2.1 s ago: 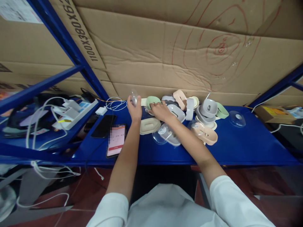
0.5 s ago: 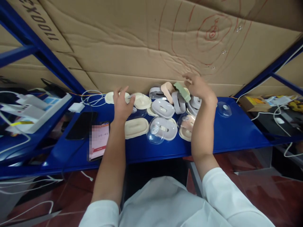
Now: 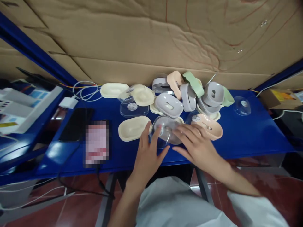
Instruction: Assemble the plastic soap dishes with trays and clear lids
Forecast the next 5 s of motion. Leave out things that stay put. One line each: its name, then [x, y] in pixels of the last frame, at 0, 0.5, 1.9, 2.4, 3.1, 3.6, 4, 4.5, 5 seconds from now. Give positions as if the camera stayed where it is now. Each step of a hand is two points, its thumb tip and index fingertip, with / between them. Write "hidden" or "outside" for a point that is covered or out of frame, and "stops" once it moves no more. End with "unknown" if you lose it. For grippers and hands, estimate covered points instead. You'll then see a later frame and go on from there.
clear plastic lid: [160, 133] [157, 122] [156, 126] [169, 128] [162, 149] [164, 144] [164, 144] [164, 146] [252, 128]
gray slotted soap dish: [170, 131] [185, 136] [159, 154] [152, 151] [162, 151] [163, 145] [164, 146] [163, 148] [250, 130]
cream oval tray: [179, 121] [179, 121] [158, 157] [152, 153] hidden hidden hidden hidden hidden
left hand: [168, 145]/[162, 126] [154, 139]/[159, 128] [151, 168]/[152, 159] [148, 165]/[146, 158] [157, 161]/[154, 146] [159, 192]/[164, 190] [141, 178]/[143, 170] [155, 192]/[161, 188] [156, 164]/[160, 156]
right hand: [173, 146]/[170, 132] [194, 152]/[191, 142] [175, 153]/[163, 145] [177, 141]/[173, 130] [173, 161]/[163, 157] [173, 159]/[164, 151] [172, 158]/[164, 150] [173, 161]/[168, 150] [240, 139]/[257, 130]

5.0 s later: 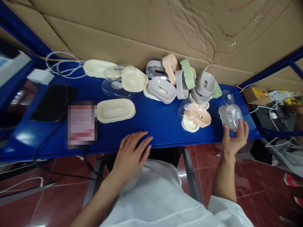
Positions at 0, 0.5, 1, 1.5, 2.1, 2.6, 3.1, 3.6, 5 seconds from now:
clear plastic lid: [232, 117] [224, 117] stops
gray slotted soap dish: [231, 119] [223, 119] stops
peach slotted soap dish: [198, 115] [193, 118] [190, 116] [190, 116] [181, 121] [158, 127] [152, 133] [152, 137] [245, 123]
cream oval tray: [190, 124] [190, 124] [190, 124] [190, 124] [164, 128] [155, 141] [151, 149] [151, 156] hidden
clear plastic lid: [187, 108] [187, 108] [187, 108] [187, 108] [187, 108] [187, 108] [170, 117] [172, 120] [247, 121]
left hand: [146, 146]/[151, 138] [174, 149]/[181, 142] [91, 135]/[76, 120] [80, 134]/[65, 119] [170, 146]/[171, 136] [147, 141]/[152, 131] [147, 143]/[150, 137] [146, 145]/[148, 138] [127, 131]/[127, 120]
right hand: [222, 126]/[236, 119] [194, 130]/[194, 122] [191, 129]/[191, 121] [191, 129]/[191, 121] [180, 133]/[181, 125] [168, 142]/[162, 135] [180, 127]/[178, 118] [175, 128]/[177, 117] [238, 126]/[247, 121]

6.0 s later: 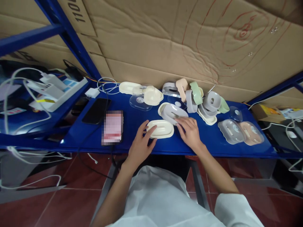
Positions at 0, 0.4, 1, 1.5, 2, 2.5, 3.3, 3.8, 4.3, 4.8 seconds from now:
cream oval tray: [160, 129] [159, 135] [157, 134] [158, 135] [159, 137] [157, 142] [155, 140] hidden hidden hidden
gray slotted soap dish: [174, 114] [159, 126] [156, 126] [157, 127] [158, 129] [155, 134] [155, 140] [163, 137] [165, 138] [168, 137]
clear plastic lid: [141, 102] [141, 102] [141, 102] [141, 102] [141, 102] [139, 102] [165, 126] [163, 134] [166, 135] [168, 135]
left hand: [155, 137]/[156, 127] [156, 138]/[158, 128] [155, 137]/[154, 130] [156, 137]/[154, 130] [155, 138]/[154, 132] [150, 143]/[151, 141] [149, 150]/[149, 138] [158, 146]/[158, 132] [159, 147]/[159, 134] [158, 146]/[157, 130]
right hand: [178, 124]/[174, 120] [167, 137]/[160, 134] [163, 136]/[157, 130] [163, 137]/[159, 129] [171, 130]/[166, 123] [145, 112]/[138, 108] [172, 135]/[167, 126] [169, 149]/[162, 140] [170, 150]/[164, 142] [171, 149]/[170, 134]

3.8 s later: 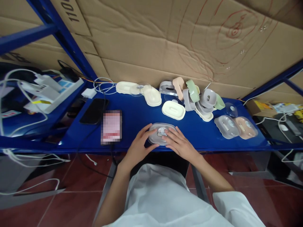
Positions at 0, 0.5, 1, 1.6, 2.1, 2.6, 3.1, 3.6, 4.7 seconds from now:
gray slotted soap dish: [161, 134] [163, 135] [166, 134] [249, 109] [243, 111] stops
clear plastic lid: [162, 132] [164, 132] [167, 132] [250, 107] [245, 109] stops
cream oval tray: [174, 110] [174, 110] [174, 110] [174, 110] [174, 112] [163, 127] [161, 132] stops
gray slotted soap dish: [188, 100] [188, 100] [188, 100] [188, 100] [188, 100] [180, 115] [161, 125] stops
peach slotted soap dish: [178, 87] [178, 87] [178, 87] [178, 87] [178, 87] [178, 87] [178, 87] [179, 90] [187, 92]
left hand: [157, 143]/[156, 130] [158, 144]/[157, 132] [157, 143]/[156, 128] [164, 128]/[165, 117] [168, 127]/[172, 118] [158, 134]/[160, 124] [157, 134]/[160, 128] [158, 135]/[159, 130] [157, 135]/[158, 130]
right hand: [168, 145]/[161, 138] [168, 147]/[163, 139] [170, 146]/[168, 131] [248, 103]/[255, 107] [213, 102]/[213, 103] [186, 126]/[184, 120] [171, 138]/[165, 130] [167, 101]/[168, 95] [169, 94]/[171, 92]

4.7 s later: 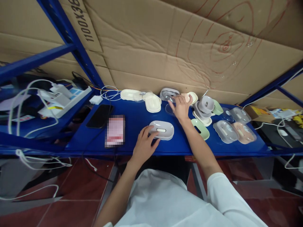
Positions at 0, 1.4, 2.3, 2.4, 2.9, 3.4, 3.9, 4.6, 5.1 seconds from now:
gray slotted soap dish: [161, 130] [167, 129] [166, 133] [165, 133] [172, 129] [216, 131] [249, 133] [255, 135] [255, 135]
clear plastic lid: [171, 99] [168, 126] [166, 131] [165, 131] [173, 126] [217, 129] [251, 131] [256, 134] [256, 134]
peach slotted soap dish: [185, 98] [176, 107] [176, 107] [176, 107] [176, 107] [176, 107] [176, 107] [166, 111] [168, 130]
clear plastic lid: [171, 110] [171, 110] [171, 110] [171, 110] [171, 110] [171, 110] [171, 110] [167, 122] [174, 118]
left hand: [158, 138]/[159, 134] [161, 140]/[160, 127] [158, 141]/[160, 129] [158, 141]/[160, 130] [159, 139]/[157, 125] [159, 139]/[160, 132] [160, 139]/[160, 134] [158, 138]/[161, 128] [153, 120]/[158, 109]
right hand: [169, 100]/[171, 98] [177, 134]/[171, 128] [171, 143]/[162, 139] [171, 144]/[162, 139] [177, 140]/[178, 126] unknown

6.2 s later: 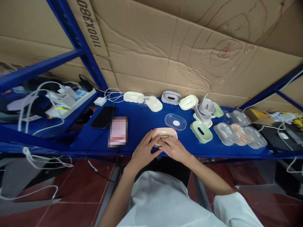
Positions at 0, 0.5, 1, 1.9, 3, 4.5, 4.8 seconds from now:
peach slotted soap dish: [164, 135] [164, 136] [165, 138] [162, 139] [162, 139] [139, 117] [139, 117]
clear plastic lid: [176, 122] [175, 119] [178, 123] [163, 137] [163, 138] [140, 114] [140, 114]
cream oval tray: [154, 103] [154, 103] [154, 103] [154, 103] [154, 103] [154, 103] [158, 113]
gray slotted soap dish: [171, 98] [171, 98] [171, 98] [171, 98] [171, 98] [172, 107] [174, 112]
left hand: [160, 148]/[162, 135] [159, 146]/[161, 139] [159, 147]/[157, 130] [159, 147]/[157, 132] [159, 148]/[157, 133] [155, 133]/[157, 125] [156, 137]/[159, 127]
right hand: [160, 148]/[156, 142] [180, 125]/[178, 127] [188, 117]/[181, 115] [164, 149]/[160, 136] [163, 150]/[158, 141] [158, 115]/[155, 108] [161, 126]/[161, 125]

